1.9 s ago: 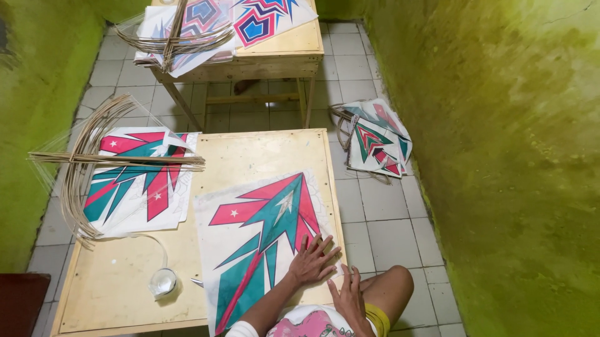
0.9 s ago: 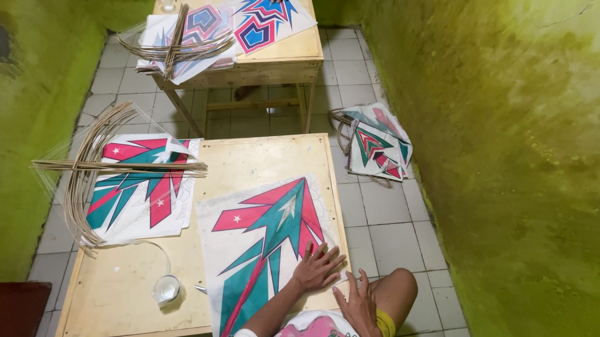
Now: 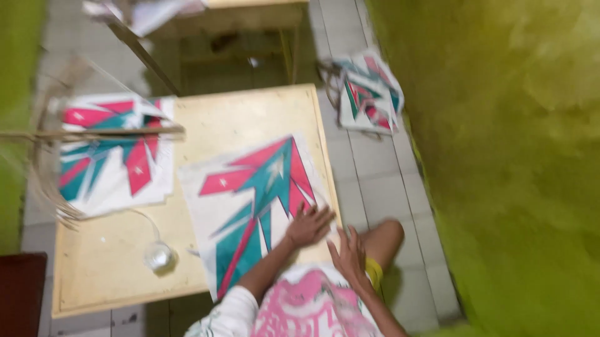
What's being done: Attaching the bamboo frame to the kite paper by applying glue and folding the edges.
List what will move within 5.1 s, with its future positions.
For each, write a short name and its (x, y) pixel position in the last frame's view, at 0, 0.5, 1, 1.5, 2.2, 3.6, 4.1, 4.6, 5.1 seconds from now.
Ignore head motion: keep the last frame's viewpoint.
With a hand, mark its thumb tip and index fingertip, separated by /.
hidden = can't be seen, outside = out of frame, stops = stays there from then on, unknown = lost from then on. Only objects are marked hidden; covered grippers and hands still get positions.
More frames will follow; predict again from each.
left hand: (329, 228)/(334, 212) (332, 230)/(336, 214) (333, 230)/(336, 218) (334, 245)/(343, 225) (343, 258)/(352, 238) (327, 237)/(328, 226) stops
right hand: (330, 243)/(338, 228) (329, 241)/(340, 227) (333, 244)/(341, 230) (341, 237)/(347, 231) (346, 218)/(346, 216) (335, 228)/(351, 213) (333, 225)/(349, 213) (339, 228)/(354, 219) (342, 234)/(357, 222)

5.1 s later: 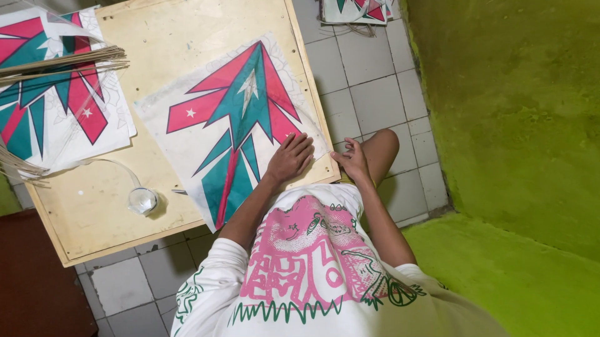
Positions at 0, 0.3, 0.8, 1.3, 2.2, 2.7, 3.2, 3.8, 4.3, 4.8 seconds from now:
left hand: (314, 157)/(313, 147) (314, 157)/(314, 147) (313, 156)/(313, 147) (314, 157)/(314, 147) (314, 159)/(315, 148) (317, 166)/(320, 153) (324, 183)/(329, 160) (322, 172)/(325, 149) (322, 173)/(326, 150) (324, 175)/(330, 156)
right hand: (331, 153)/(347, 138) (328, 147)/(343, 135) (327, 150)/(338, 132) (321, 167)/(326, 146) (317, 135)/(317, 124) (329, 148)/(340, 125) (325, 140)/(337, 120) (328, 147)/(336, 133) (328, 147)/(332, 138) (326, 144)/(331, 136)

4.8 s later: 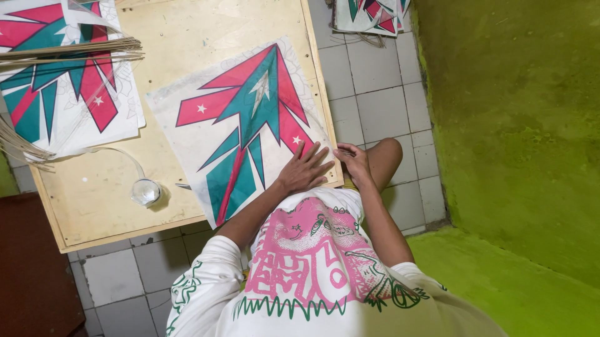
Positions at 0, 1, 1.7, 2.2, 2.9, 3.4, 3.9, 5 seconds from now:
left hand: (328, 180)/(335, 162) (305, 135)/(297, 109) (298, 123)/(288, 96) (278, 105)/(269, 81) (270, 102)/(252, 79) (282, 112)/(264, 86) (168, 162)/(128, 173) (198, 185)/(196, 179)
right hand: (332, 150)/(337, 142) (347, 138)/(350, 131) (302, 129)/(306, 108) (292, 121)/(295, 104) (302, 128)/(306, 108) (309, 128)/(318, 106) (327, 140)/(343, 104) outside/(202, 332)

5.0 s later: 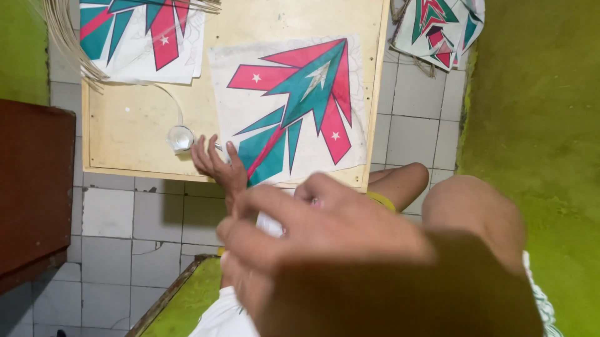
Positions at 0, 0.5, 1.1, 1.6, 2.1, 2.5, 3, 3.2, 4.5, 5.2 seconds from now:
white kite sheet with pink and teal arrow design: (292, 112) (292, 112) (291, 116) (289, 118) (291, 114) (302, 101) (300, 107) stops
black-handled scissors: hidden hidden hidden (208, 165) (193, 176) (191, 177) (218, 185) (238, 189) (322, 197) (334, 203)
left hand: (240, 148)/(238, 142) (230, 138)/(232, 140) (201, 171)/(207, 147) (206, 172)/(208, 156) (185, 183)/(194, 169) (188, 181)/(195, 164) (217, 185)/(222, 168) (236, 187)/(241, 171) (264, 193)/(259, 164) (247, 192)/(257, 168)
right hand: (252, 276)/(261, 263) (278, 149)/(275, 139) (246, 183)/(250, 179) (237, 187)/(252, 190) (241, 183)/(256, 188) (260, 176)/(273, 179) (226, 195)/(228, 185) (242, 197)/(244, 184) (316, 208)/(328, 193) (326, 213)/(341, 200)

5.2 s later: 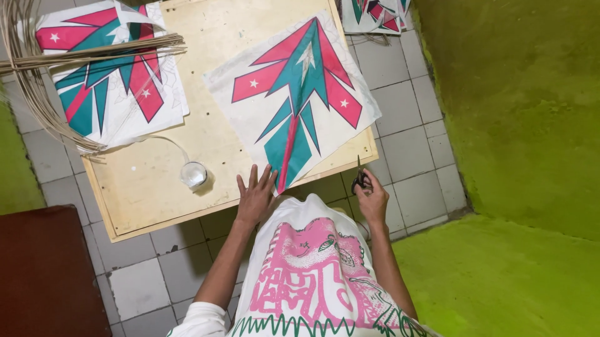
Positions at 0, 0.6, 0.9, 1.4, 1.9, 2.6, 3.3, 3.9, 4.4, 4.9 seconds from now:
black-handled scissors: (360, 176) (349, 174) (349, 173) (350, 174) (338, 171) (338, 126) (339, 131) (337, 137) (324, 120) (313, 115)
left hand: (277, 197)/(278, 171) (281, 195)/(286, 173) (284, 192)/(286, 178) (312, 180)/(296, 147) (314, 155)/(299, 134) (319, 117)/(309, 97) (311, 117)/(310, 101) (315, 115)/(309, 99) (309, 110)/(310, 106) (322, 123)/(314, 117)
right hand: (357, 188)/(365, 171) (346, 186)/(354, 170) (347, 185)/(354, 168) (347, 187)/(355, 170) (338, 184)/(343, 168) (343, 135)/(345, 124) (348, 134)/(340, 126) (345, 140)/(334, 130) (330, 124)/(316, 113) (331, 110)/(343, 89)

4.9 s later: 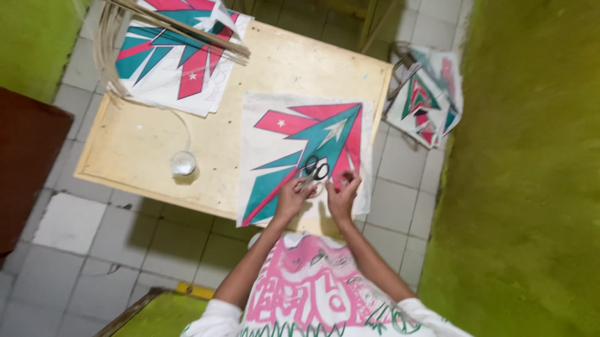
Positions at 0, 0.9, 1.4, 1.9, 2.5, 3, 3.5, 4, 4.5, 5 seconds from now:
left hand: (314, 187)/(311, 177) (305, 199)/(294, 175) (305, 200)/(301, 179) (304, 201)/(302, 180) (307, 202)/(302, 181) (308, 203)/(303, 181) (307, 203)/(302, 180) (302, 214)/(298, 184) (302, 215)/(295, 184) (301, 215)/(292, 186)
right hand: (328, 182)/(347, 171) (310, 175)/(315, 177) (317, 171)/(318, 174) (314, 173)/(315, 172) (313, 175)/(313, 173) (315, 176)/(314, 175) (316, 178)/(315, 172) (314, 179)/(313, 171) (310, 181)/(309, 173) (311, 182)/(309, 174)

